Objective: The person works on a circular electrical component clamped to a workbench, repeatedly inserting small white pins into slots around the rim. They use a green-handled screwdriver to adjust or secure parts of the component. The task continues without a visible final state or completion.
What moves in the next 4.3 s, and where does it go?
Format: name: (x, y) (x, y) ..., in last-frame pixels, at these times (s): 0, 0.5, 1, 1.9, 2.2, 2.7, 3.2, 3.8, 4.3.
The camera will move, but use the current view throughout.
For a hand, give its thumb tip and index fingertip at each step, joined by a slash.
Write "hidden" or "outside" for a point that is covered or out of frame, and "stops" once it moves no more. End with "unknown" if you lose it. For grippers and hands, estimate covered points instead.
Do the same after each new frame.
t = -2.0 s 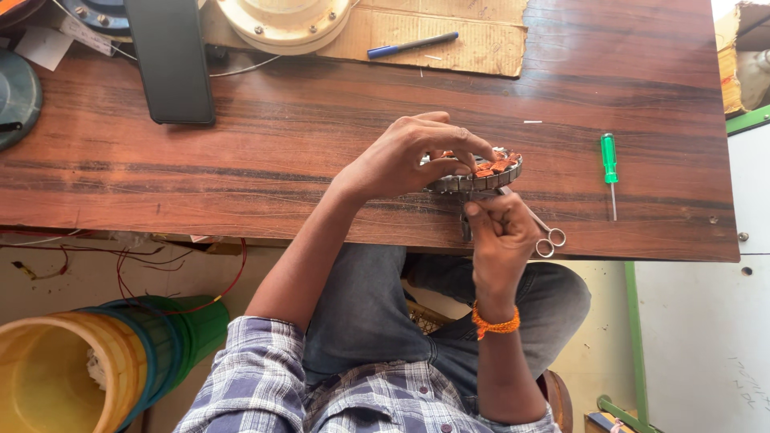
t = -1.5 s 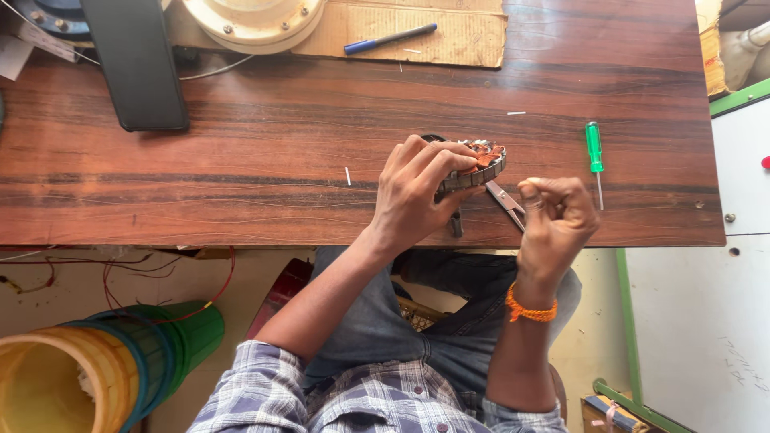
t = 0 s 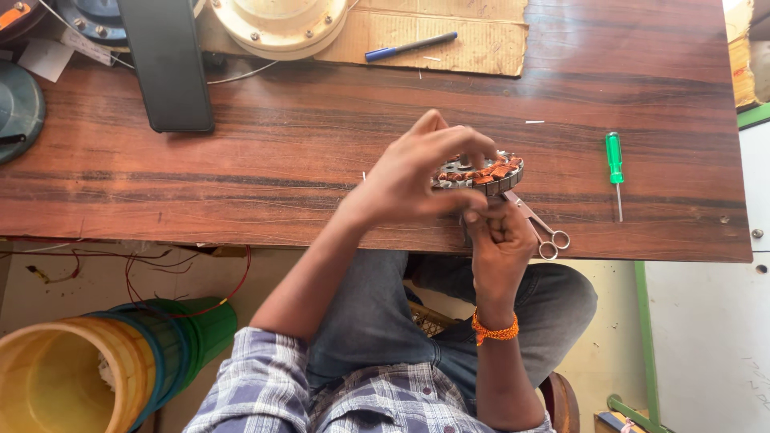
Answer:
left hand: (479, 200)/(487, 154) (484, 199)/(482, 173) (481, 171)/(462, 75) (486, 202)/(495, 134) (493, 200)/(490, 171) (492, 200)/(487, 173) (478, 168)/(470, 65) (491, 212)/(506, 142) (492, 200)/(486, 175)
right hand: (468, 210)/(478, 218) (508, 176)/(517, 179) (477, 139)/(487, 139) (492, 204)/(495, 211) (527, 184)/(538, 186) (499, 151)/(511, 150) (487, 170)/(496, 166) (497, 210)/(498, 220) (519, 155)/(529, 155)

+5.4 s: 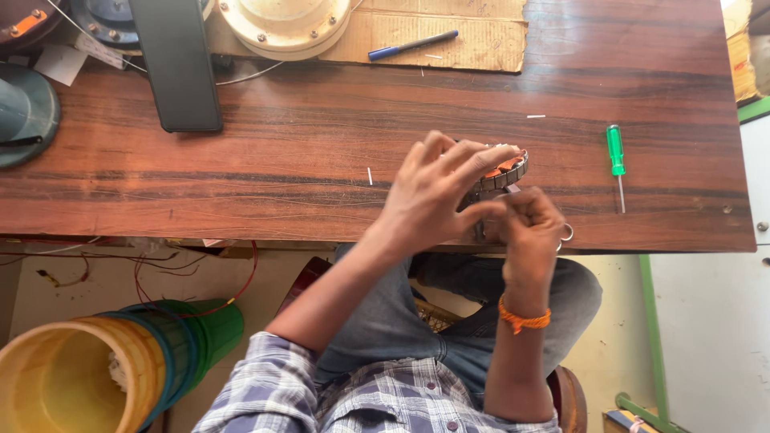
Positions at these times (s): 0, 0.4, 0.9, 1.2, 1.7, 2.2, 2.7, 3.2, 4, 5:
left hand: (500, 206)/(509, 150) (488, 193)/(491, 167) (488, 168)/(465, 85) (479, 169)/(484, 83) (498, 197)/(500, 153) (489, 194)/(491, 167) (492, 174)/(481, 74) (487, 194)/(504, 141) (503, 201)/(492, 163) (501, 205)/(502, 153)
right hand: (498, 201)/(504, 208) (533, 171)/(540, 173) (489, 124)/(494, 122) (492, 176)/(504, 179) (501, 190)/(510, 196) (509, 155)/(514, 155) (493, 145)/(499, 142) (492, 199)/(496, 203) (498, 144)/(498, 142) (498, 195)/(506, 201)

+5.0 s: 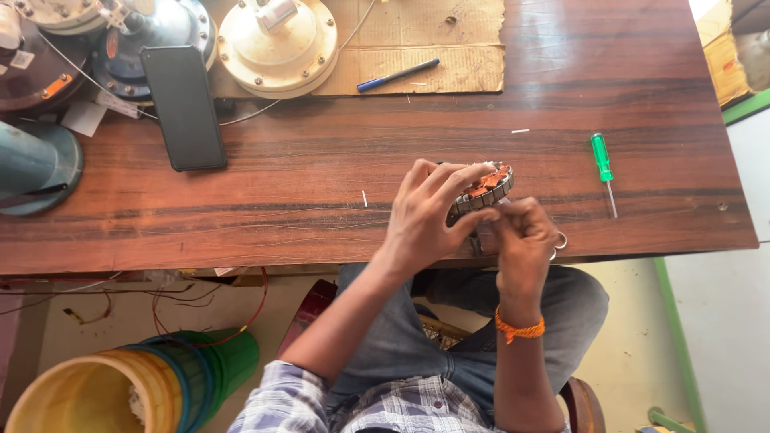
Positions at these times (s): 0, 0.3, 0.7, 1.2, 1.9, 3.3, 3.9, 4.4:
round motor stator with copper coils: (476, 190) (475, 187) (465, 199) (469, 192) (470, 190) (464, 193) (472, 193) (463, 198)
left hand: (491, 218)/(486, 168) (489, 209)/(477, 186) (489, 225)/(468, 171) (471, 195)/(473, 151) (477, 217)/(473, 181) (461, 191)/(476, 148) (482, 212)/(473, 188) (476, 196)/(455, 116)
right hand: (491, 209)/(500, 213) (519, 194)/(526, 195) (479, 161)/(484, 159) (475, 210)/(485, 215) (473, 229)/(473, 230) (467, 221)/(475, 227) (503, 200)/(515, 203) (485, 160)/(488, 161)

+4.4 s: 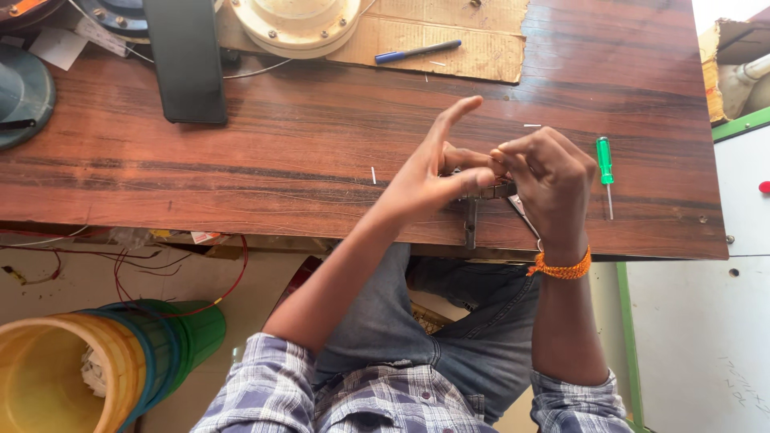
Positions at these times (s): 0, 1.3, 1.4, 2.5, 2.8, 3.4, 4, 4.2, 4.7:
round motor stator with copper coils: (476, 184) (483, 182) (479, 188) (492, 178) (487, 180) (476, 186) (494, 178) (489, 179) (477, 188)
left hand: (492, 183)/(478, 100) (491, 203)/(489, 178) (493, 207)/(485, 155) (504, 206)/(498, 175) (501, 204)/(493, 182) (489, 185)/(484, 90) (500, 209)/(516, 172) (496, 205)/(503, 176) (493, 194)/(470, 108)
right hand: (501, 149)/(505, 150) (509, 170)/(510, 171) (501, 158)/(503, 157) (529, 193)/(536, 195) (515, 175)/(518, 169) (489, 173)/(501, 172) (520, 194)/(523, 199) (528, 185)/(536, 186) (493, 150)/(496, 148)

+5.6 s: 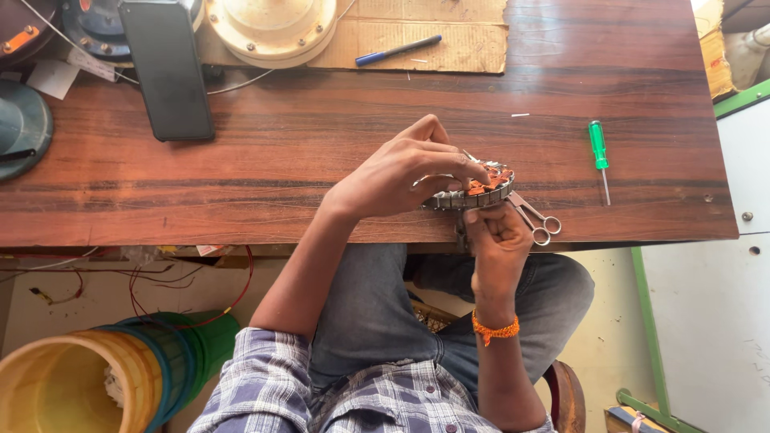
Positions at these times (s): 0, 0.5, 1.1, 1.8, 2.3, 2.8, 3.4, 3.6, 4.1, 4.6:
left hand: (463, 192)/(491, 173) (477, 210)/(476, 186) (481, 189)/(457, 93) (469, 220)/(487, 163) (478, 211)/(477, 184) (477, 190)/(460, 96) (465, 217)/(490, 144) (489, 225)/(497, 169) (488, 218)/(483, 191) (486, 198)/(491, 99)
right hand: (470, 212)/(478, 219) (509, 193)/(521, 194) (490, 144)/(494, 140) (489, 211)/(497, 222) (509, 189)/(519, 190) (489, 153)/(493, 150) (478, 219)/(485, 225) (501, 210)/(507, 215) (498, 191)/(507, 192) (498, 171)/(508, 171)

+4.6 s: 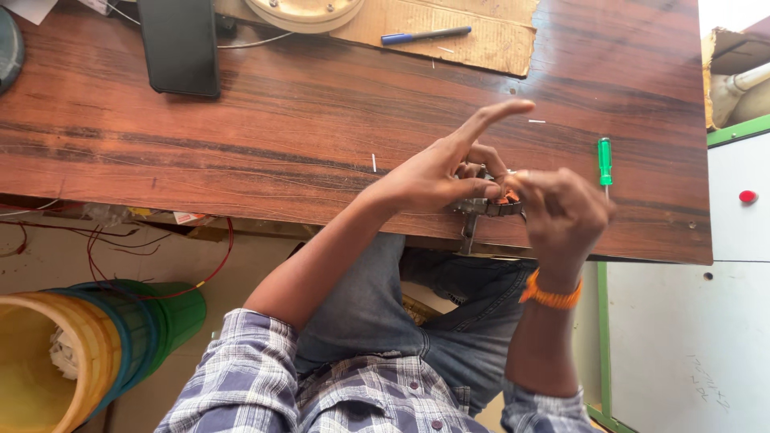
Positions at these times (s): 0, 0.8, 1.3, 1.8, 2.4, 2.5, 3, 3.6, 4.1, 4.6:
round motor stator with copper coils: (485, 194) (491, 192) (487, 190) (483, 195) (487, 196) (487, 195) (494, 184) (487, 156) (484, 150) (484, 150)
left hand: (503, 199)/(522, 100) (487, 221)/(500, 188) (494, 222)/(499, 191) (501, 197)/(499, 96) (475, 200)/(521, 161) (476, 199)/(517, 166) (485, 209)/(509, 141) (469, 171)/(514, 122) (402, 164)/(366, 85) (341, 338)/(345, 340)
right hand: (513, 174)/(524, 175) (513, 217)/(521, 221) (515, 185)/(528, 190) (502, 167)/(520, 172) (470, 226)/(476, 238) (475, 222)/(480, 228) (494, 203)/(494, 210) (486, 196)/(481, 196) (549, 209)/(545, 207) (554, 283)/(551, 284)

